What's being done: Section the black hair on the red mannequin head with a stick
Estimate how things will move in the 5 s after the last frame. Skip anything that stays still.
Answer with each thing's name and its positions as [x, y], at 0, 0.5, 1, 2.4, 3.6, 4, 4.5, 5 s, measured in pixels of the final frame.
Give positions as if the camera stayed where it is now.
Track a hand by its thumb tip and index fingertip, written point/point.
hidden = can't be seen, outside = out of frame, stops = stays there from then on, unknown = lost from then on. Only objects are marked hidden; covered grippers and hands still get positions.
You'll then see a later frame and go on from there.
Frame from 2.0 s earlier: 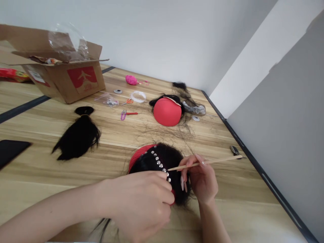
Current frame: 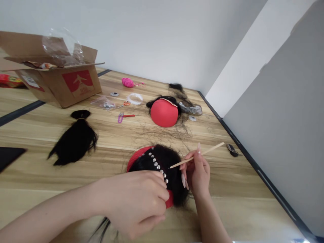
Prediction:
thin wooden stick: [197, 155] [208, 154] [215, 167] [214, 179] [217, 183] [217, 181] [215, 180] [217, 199]
left hand: [158, 219]/[148, 222] [158, 220]/[144, 223] [157, 223]/[139, 230] [149, 224]/[133, 213] [154, 221]/[134, 211] [154, 221]/[132, 212] [155, 219]/[132, 213] [148, 222]/[132, 214]
right hand: [196, 150]/[186, 160] [201, 143]/[198, 148] [209, 160]/[197, 158] [180, 168]/[174, 176] [177, 171]/[173, 175] [176, 171]/[173, 175] [178, 169]/[175, 177] [176, 175]/[169, 176]

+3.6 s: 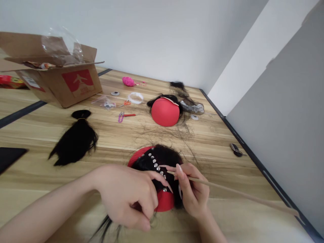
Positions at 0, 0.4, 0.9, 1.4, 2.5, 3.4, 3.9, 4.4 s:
thin wooden stick: [220, 187] [220, 185] [219, 184] [221, 205] [221, 191] [209, 165] [205, 164] [201, 162]
left hand: [153, 227]/[131, 216] [153, 228]/[129, 217] [154, 225]/[130, 219] [146, 227]/[130, 219] [153, 221]/[129, 219] [168, 177]/[158, 182] [160, 178]/[159, 182] [153, 184]/[156, 188]
right hand: [177, 173]/[173, 178] [177, 173]/[174, 178] [179, 171]/[176, 180] [176, 178]/[169, 179] [176, 173]/[172, 178] [197, 162]/[186, 170] [198, 160]/[187, 168] [197, 158]/[187, 166]

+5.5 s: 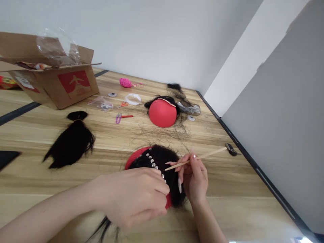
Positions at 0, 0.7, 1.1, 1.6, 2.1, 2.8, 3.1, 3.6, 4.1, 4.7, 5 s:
thin wooden stick: [196, 159] [196, 158] [195, 157] [192, 155] [189, 153] [188, 154] [190, 156] [194, 160] [194, 162] [192, 162] [190, 161]
left hand: [165, 213]/[147, 218] [164, 216]/[147, 211] [163, 212]/[146, 213] [163, 213]/[146, 213] [161, 220]/[143, 218] [161, 218]/[145, 214] [161, 218]/[144, 212] [157, 237]/[145, 233] outside [143, 228]/[136, 230] [143, 229]/[136, 231]
right hand: [191, 155]/[183, 163] [192, 154]/[182, 163] [191, 153]/[182, 164] [189, 150]/[180, 163] [186, 149]/[178, 162] [185, 148]/[179, 163] [186, 150]/[180, 162] [190, 155]/[183, 165] [191, 158]/[182, 167] [188, 157]/[182, 169] [187, 155]/[181, 166]

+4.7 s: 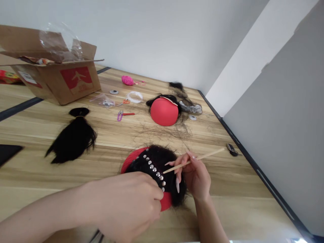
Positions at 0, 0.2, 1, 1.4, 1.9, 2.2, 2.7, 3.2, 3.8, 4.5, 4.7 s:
thin wooden stick: [194, 161] [192, 160] [195, 160] [195, 156] [212, 165] [179, 178] [187, 170] [206, 172] [183, 172] [206, 161] [195, 169]
left hand: [145, 224]/[138, 226] [144, 225]/[137, 227] [147, 227]/[137, 228] [148, 235]/[138, 236] [147, 236]/[136, 234] [146, 235]/[137, 233] [150, 221]/[139, 223] [159, 157]/[157, 160] [166, 165]/[164, 168] [155, 146]/[153, 148] [160, 151]/[156, 154]
right hand: [190, 155]/[184, 167] [189, 154]/[183, 165] [193, 154]/[187, 164] [195, 151]/[190, 158] [202, 151]/[194, 150] [160, 170]/[159, 170] [175, 156]/[174, 161] [204, 157]/[196, 149] [172, 167]/[166, 158] [201, 156]/[210, 143] [183, 163]/[191, 146]

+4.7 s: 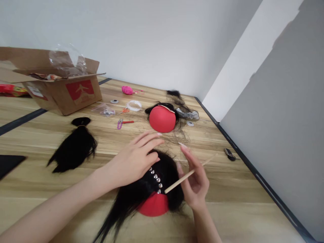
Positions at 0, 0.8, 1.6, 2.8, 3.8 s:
thin wooden stick: [190, 173] [183, 174] [207, 169] [201, 176] [203, 181]
left hand: [157, 157]/[154, 160] [157, 169]/[147, 187] [153, 179]/[134, 193] [149, 205]/[133, 203] [150, 206]/[134, 204]
right hand: [179, 168]/[185, 151] [174, 168]/[169, 165] [200, 158]/[199, 166] [171, 170]/[173, 180] [168, 174]/[169, 181]

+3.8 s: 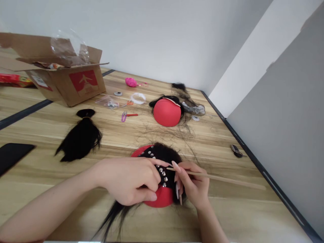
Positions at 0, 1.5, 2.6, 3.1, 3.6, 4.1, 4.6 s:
thin wooden stick: [212, 177] [213, 191] [213, 188] [208, 169] [206, 166] [208, 169] [201, 161]
left hand: [155, 199]/[139, 197] [154, 199]/[139, 199] [154, 194]/[138, 197] [154, 194]/[139, 195] [159, 191]/[142, 196] [158, 170]/[151, 179] [159, 175]/[154, 180]
right hand: [174, 168]/[174, 175] [174, 172]/[170, 179] [174, 168]/[169, 171] [182, 160]/[173, 169] [183, 159]/[177, 168] [180, 166]/[174, 172] [189, 157]/[182, 165]

